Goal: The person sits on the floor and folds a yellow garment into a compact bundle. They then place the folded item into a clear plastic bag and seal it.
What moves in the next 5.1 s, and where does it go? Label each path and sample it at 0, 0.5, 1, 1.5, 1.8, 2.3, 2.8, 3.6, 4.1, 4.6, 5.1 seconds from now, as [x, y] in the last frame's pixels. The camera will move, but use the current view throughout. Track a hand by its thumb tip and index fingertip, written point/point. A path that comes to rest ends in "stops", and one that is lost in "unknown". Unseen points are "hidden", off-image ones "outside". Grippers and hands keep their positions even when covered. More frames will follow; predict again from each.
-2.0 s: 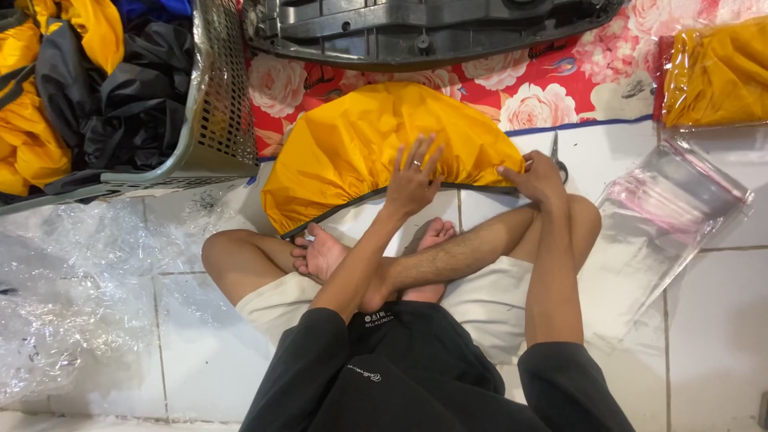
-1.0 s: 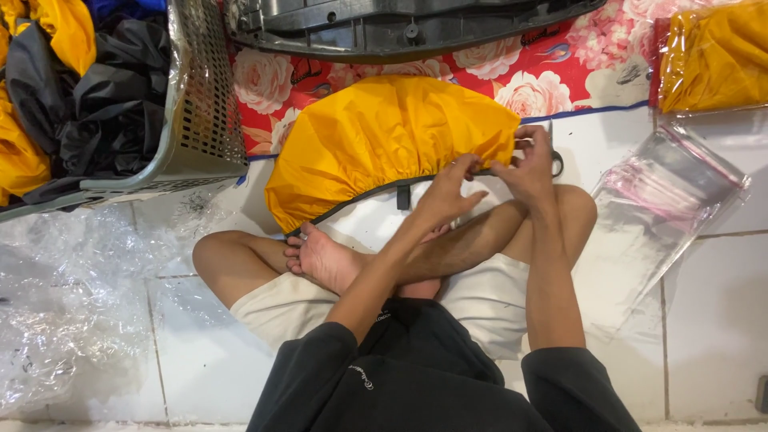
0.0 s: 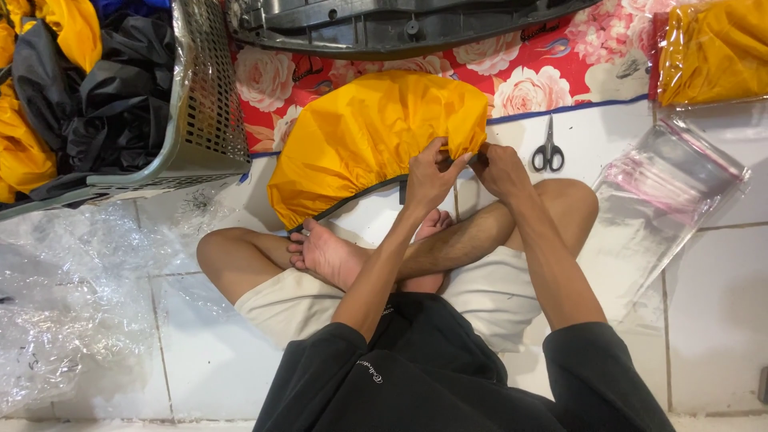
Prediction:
yellow fabric cover with dark trim: [378, 132] [371, 136] [375, 138] [375, 138] [374, 136] [371, 120] [364, 114] [371, 114] [389, 118] stops
left hand: [470, 152]/[458, 143] [435, 163]/[427, 165] [421, 171]/[413, 174] [416, 179]/[406, 182] [414, 175]/[411, 168] [432, 190]/[400, 165] [446, 192]/[396, 155] [443, 183]/[394, 154] [415, 163]/[405, 153] [441, 156]/[427, 150] [436, 139]/[430, 130]
right hand: [476, 160]/[479, 162] [467, 169]/[475, 153] [468, 170]/[462, 158] [468, 175]/[455, 172] [461, 181]/[457, 176] [448, 197]/[434, 190] [414, 178]/[396, 155] [462, 138]/[480, 136] [458, 157]/[473, 163] [480, 154]/[474, 163] [471, 150]/[469, 165]

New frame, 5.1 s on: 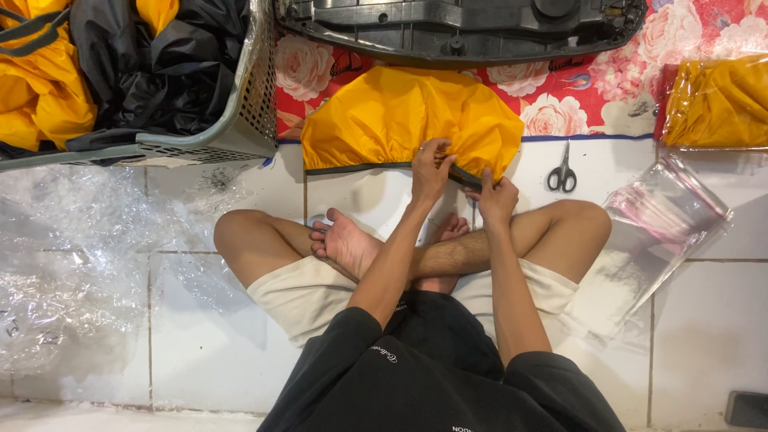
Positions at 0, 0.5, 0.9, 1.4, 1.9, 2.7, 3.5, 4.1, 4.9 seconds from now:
yellow fabric cover with dark trim: [413, 121] [411, 119] [414, 123] [422, 134] [419, 141] [426, 139] [420, 142] [394, 147] [391, 141]
left hand: [454, 153]/[450, 143] [446, 158]/[444, 154] [449, 169]/[452, 170] [437, 166]/[445, 158] [376, 159]/[368, 149] [402, 98]/[404, 96] [412, 187]/[379, 143] [401, 161]/[405, 168] [398, 102]/[384, 93]
right hand: [486, 167]/[480, 182] [472, 171]/[477, 182] [484, 168]/[491, 177] [493, 167]/[512, 165] [492, 166]/[509, 161] [498, 173]/[517, 169] [493, 173]/[514, 167] [446, 177]/[441, 163] [438, 175]/[439, 166]

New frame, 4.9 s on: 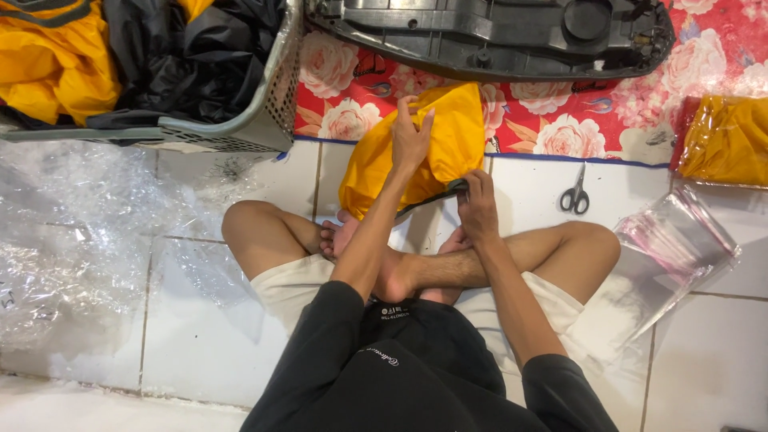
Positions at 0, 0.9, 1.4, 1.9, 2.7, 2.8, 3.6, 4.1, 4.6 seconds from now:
yellow fabric cover with dark trim: [418, 146] [418, 151] [417, 151] [423, 152] [421, 151] [421, 150] [426, 144] [445, 132] [447, 144]
left hand: [431, 108]/[416, 97] [446, 188]/[445, 182] [440, 196]/[443, 182] [439, 189]/[448, 182] [451, 194]/[440, 191] [446, 189]/[441, 187] [448, 189]/[449, 195] [442, 183]/[443, 181] [464, 194]/[457, 190]
right hand: [461, 184]/[464, 176] [485, 193]/[484, 173] [480, 191]/[480, 181] [486, 187]/[487, 179] [483, 189]/[489, 178] [484, 189]/[488, 178] [477, 189]/[481, 189] [477, 187]/[483, 198] [493, 182]/[508, 183]

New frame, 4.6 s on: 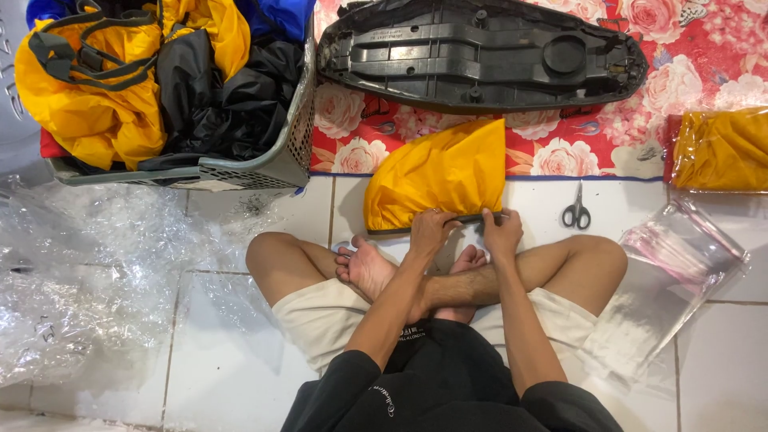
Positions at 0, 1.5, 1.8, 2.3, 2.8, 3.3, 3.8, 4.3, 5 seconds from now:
yellow fabric cover with dark trim: [442, 176] [446, 186] [444, 185] [448, 192] [447, 189] [440, 193] [444, 193] [448, 187] [467, 176]
left hand: [461, 222]/[455, 218] [488, 168]/[494, 130] [512, 163]/[500, 133] [497, 159]/[503, 131] [438, 164]/[431, 149] [414, 230]/[402, 203] [407, 220]/[390, 195] [452, 252]/[459, 224] [419, 220]/[415, 201]
right hand: [488, 209]/[503, 209] [482, 185]/[516, 185] [479, 193]/[516, 186] [478, 191]/[516, 187] [476, 191]/[513, 189] [490, 191]/[516, 194] [479, 216]/[500, 212] [471, 217]/[502, 206] [486, 211]/[504, 203]

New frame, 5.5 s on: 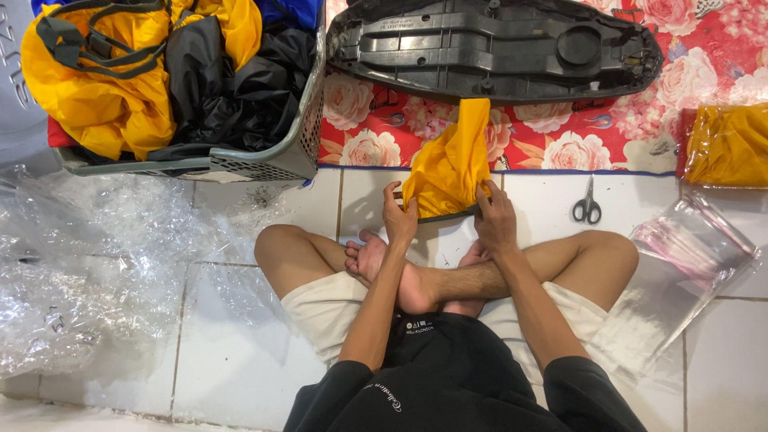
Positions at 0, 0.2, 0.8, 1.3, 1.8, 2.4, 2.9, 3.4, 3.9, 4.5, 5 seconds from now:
yellow fabric cover with dark trim: [451, 168] [447, 168] [443, 166] [442, 168] [429, 172] [433, 179] [408, 202] [435, 212] [435, 210] [430, 206] [431, 200]
left hand: [412, 198]/[397, 183] [414, 198]/[398, 184] [420, 197]/[399, 183] [433, 218]/[397, 177] [440, 207]/[408, 176] [428, 213]/[407, 184] [412, 239]/[378, 204] [403, 209]/[405, 198] [377, 194]/[376, 193] [386, 185]/[384, 186] [394, 206]/[375, 177]
right hand: [482, 202]/[477, 185] [471, 206]/[472, 185] [458, 215]/[457, 200] [469, 201]/[473, 201] [442, 240]/[433, 225] [430, 206]/[429, 188] [423, 196]/[422, 169] [494, 187]/[499, 176] [403, 200]/[403, 187] [392, 203]/[393, 202] [415, 193]/[406, 153]

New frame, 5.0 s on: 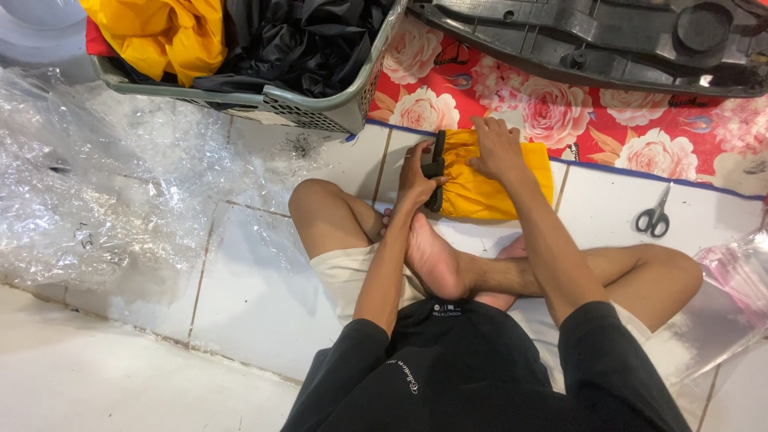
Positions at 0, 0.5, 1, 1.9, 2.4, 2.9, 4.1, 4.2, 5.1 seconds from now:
yellow fabric cover with dark trim: [488, 176] [481, 181] [483, 187] [516, 146] [502, 162] [513, 165] [504, 139] [505, 137] [506, 147]
left hand: [448, 176]/[432, 140] [440, 173]/[435, 118] [443, 160]/[444, 156] [476, 173]/[466, 162] [474, 185]/[464, 182] [474, 185]/[464, 185] [463, 180]/[473, 179] [470, 180]/[474, 180] [469, 191]/[480, 189]
right hand: [472, 165]/[471, 119] [473, 159]/[469, 154] [475, 183]/[469, 172] [538, 153]/[542, 136] [519, 106]/[528, 123] [543, 119]/[544, 108] [566, 149]/[555, 157] [572, 150]/[570, 149] [574, 127]/[600, 104]

